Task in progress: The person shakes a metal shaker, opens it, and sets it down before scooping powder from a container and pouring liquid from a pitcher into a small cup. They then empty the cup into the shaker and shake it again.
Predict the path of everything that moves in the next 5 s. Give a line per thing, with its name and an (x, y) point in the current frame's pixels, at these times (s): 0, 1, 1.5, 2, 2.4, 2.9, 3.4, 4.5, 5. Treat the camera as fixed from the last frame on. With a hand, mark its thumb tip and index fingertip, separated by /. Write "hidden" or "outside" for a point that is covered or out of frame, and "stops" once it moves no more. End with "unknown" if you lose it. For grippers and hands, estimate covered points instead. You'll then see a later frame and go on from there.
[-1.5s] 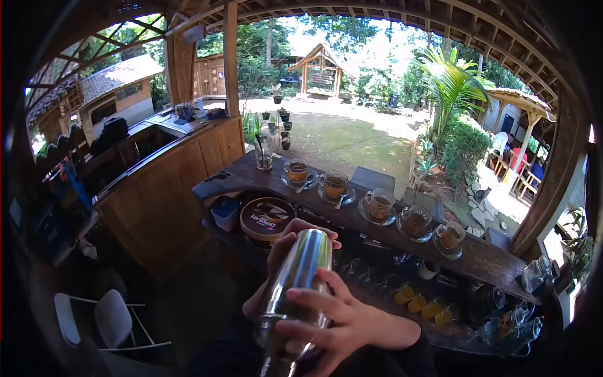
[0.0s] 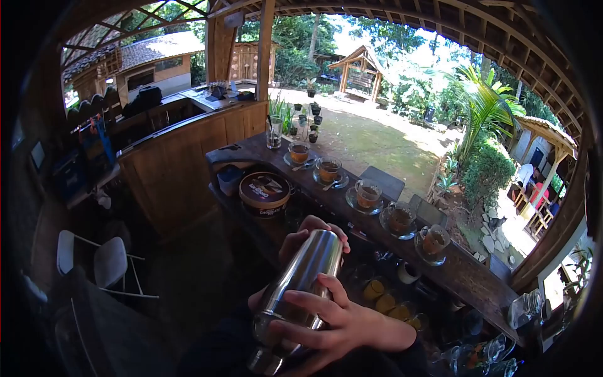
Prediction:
steel cocktail shaker: (300, 287) (302, 236) (272, 224) (263, 230) (283, 237) (316, 269) (339, 288) (282, 276) (252, 232)
small steel shaker cap: (265, 361) (290, 243) (247, 253) (223, 290) (233, 297) (274, 336) (310, 291) (241, 335) (243, 240)
left hand: (305, 226)/(330, 227) (295, 208)/(318, 212) (279, 199)/(296, 198) (274, 188)/(299, 192) (290, 195)/(314, 202) (306, 217)/(332, 224) (335, 267)/(347, 256) (292, 228)/(318, 231) (250, 212)/(273, 208)
right hand: (290, 333)/(274, 363) (294, 276)/(296, 260) (260, 261)/(247, 245) (249, 275)/(229, 278) (267, 282)/(254, 289) (305, 319)/(310, 329) (343, 332)/(364, 313) (270, 324)/(260, 331) (237, 275)/(228, 251)

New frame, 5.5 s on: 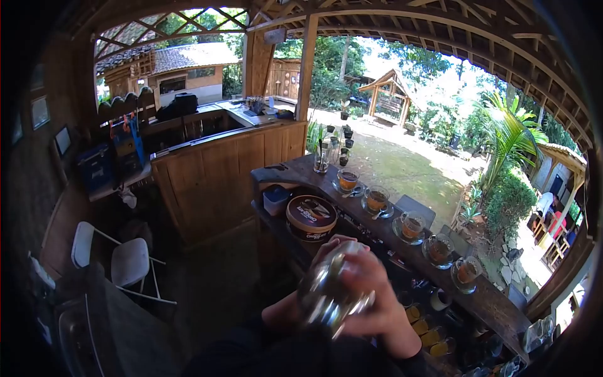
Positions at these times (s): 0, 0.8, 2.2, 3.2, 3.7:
steel cocktail shaker: (334, 281) (389, 349) (381, 258) (359, 256) (375, 284)
small steel shaker cap: (326, 318) outside (375, 260) (318, 302) (351, 345)
left hand: (336, 240)/(354, 240) (382, 290)/(402, 289) (370, 238)/(386, 243) (372, 220)/(385, 227) (363, 236)/(387, 240)
right hand: (330, 321)/(341, 314) outside (376, 292)/(400, 261) (352, 290)/(353, 300) (373, 329)/(394, 332)

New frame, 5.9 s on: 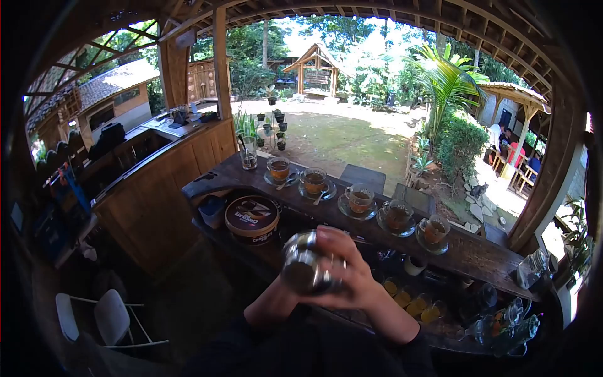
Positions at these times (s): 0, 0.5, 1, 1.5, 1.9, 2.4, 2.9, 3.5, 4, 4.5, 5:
steel cocktail shaker: (309, 261) (309, 291) (363, 276) (370, 324) (380, 340) (363, 323) (375, 302) (389, 309) (394, 297) (398, 285) (398, 270)
small steel shaker cap: (300, 274) (273, 349) (373, 252) (375, 306) (393, 331) (388, 321) hidden hidden hidden hidden hidden
left hand: (298, 235)/(312, 231) (314, 242)/(334, 240) (343, 287)/(355, 286) (374, 341)/(365, 313) (378, 356)/(377, 328) (366, 341)/(362, 310) (376, 307)/(373, 297) (376, 290)/(382, 297) (375, 279)/(386, 289) (372, 273)/(390, 287) (371, 268)/(393, 282)
right hand: (306, 303)/(311, 281) (310, 330)/(299, 341) (359, 294)/(389, 252) (386, 323)/(388, 296) (396, 335)/(395, 324) (388, 326)/(391, 312) (378, 335)/(392, 311) (382, 336)/(408, 323) (397, 321)/(420, 308) (407, 302)/(432, 289) (410, 278)/(425, 260)

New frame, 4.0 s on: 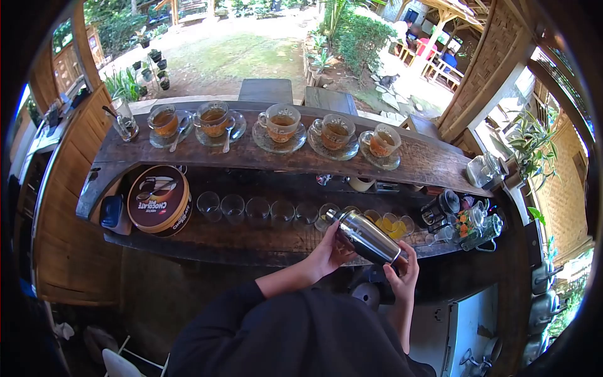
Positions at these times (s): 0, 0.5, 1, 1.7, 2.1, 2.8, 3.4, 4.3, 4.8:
steel cocktail shaker: (367, 238) (369, 225) (364, 209) (351, 202) (356, 208) (345, 258) (352, 275) (437, 245) (437, 226)
small steel shaker cap: hidden hidden hidden (356, 250) (356, 250) (372, 256) (382, 261) (451, 238) (452, 217)
left hand: (336, 222)/(351, 227) (330, 216)/(354, 223) (327, 211)/(357, 219) (320, 211)/(354, 212) (322, 212)/(355, 213) (349, 271)/(348, 235) (363, 293)/(357, 258) (445, 259)/(445, 229) (448, 239)/(441, 211)
right hand: (384, 268)/(401, 243) (390, 246)/(410, 222) (386, 219)/(398, 194) (366, 210)/(376, 181) (372, 223)/(387, 190) (351, 258)/(358, 240) (383, 268)/(386, 250) (464, 262)/(473, 252) (462, 263)/(466, 255)

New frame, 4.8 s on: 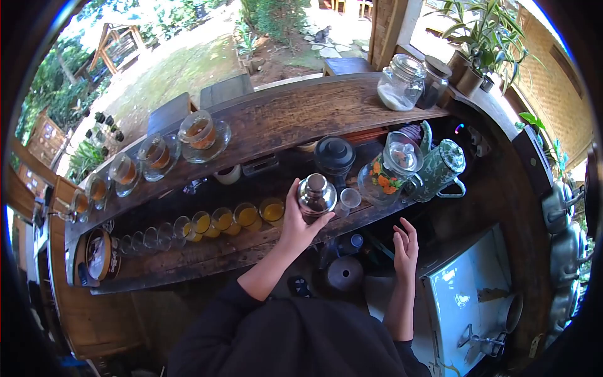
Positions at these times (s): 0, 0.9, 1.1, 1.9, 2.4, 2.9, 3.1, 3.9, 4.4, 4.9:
clear plastic measuring jigger: (348, 202) (348, 202) (348, 202) (346, 203) (357, 203) (356, 215) (357, 214) (368, 252) (328, 281) (325, 287)
green marbled enamel teapot: (436, 171) (436, 171) (436, 171) (437, 171) (435, 169) (435, 170) (436, 170) (431, 258) (395, 284) (390, 286)
left hand: (331, 216)/(297, 180) (275, 277)/(270, 261) (278, 276)/(275, 260) (352, 223)/(337, 212) (361, 213)/(349, 207) (359, 221)/(353, 218) (359, 222)/(353, 217) (369, 260)/(371, 251) (328, 283)/(334, 272) (323, 292)/(330, 276)
right hand: (396, 235)/(402, 220) (406, 289)/(409, 274) (416, 282)/(420, 265) (458, 173)/(453, 168) (460, 173)/(451, 164) (462, 169)/(454, 159) (463, 168)/(455, 157) (462, 251)/(459, 241) (433, 269)/(414, 258) (428, 266)/(409, 255)

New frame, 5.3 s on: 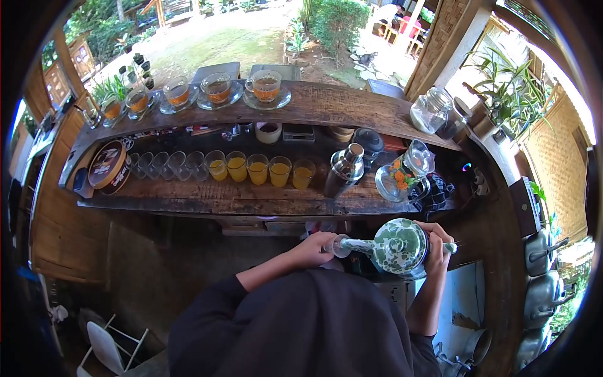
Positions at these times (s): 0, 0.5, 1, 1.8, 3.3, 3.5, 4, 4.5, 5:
clear plastic measuring jigger: (338, 246) (338, 247) (323, 241) (281, 232) (199, 171) (199, 168) (200, 164) (198, 162) (205, 161)
green marbled enamel teapot: (399, 247) (402, 249) (416, 245) (437, 205) (433, 178) stops
left hand: (333, 255)/(341, 243) (341, 257)/(347, 248) (332, 251)/(336, 245) (294, 235)/(293, 231) (197, 184)/(194, 182) (196, 182)/(194, 180) (192, 178)/(189, 175) (189, 178)/(187, 172) (190, 169)/(189, 164)
right hand: (434, 233)/(418, 225) (433, 236)/(418, 229) (452, 244)/(445, 232) (464, 212)/(463, 204) (458, 185)/(452, 182) stops

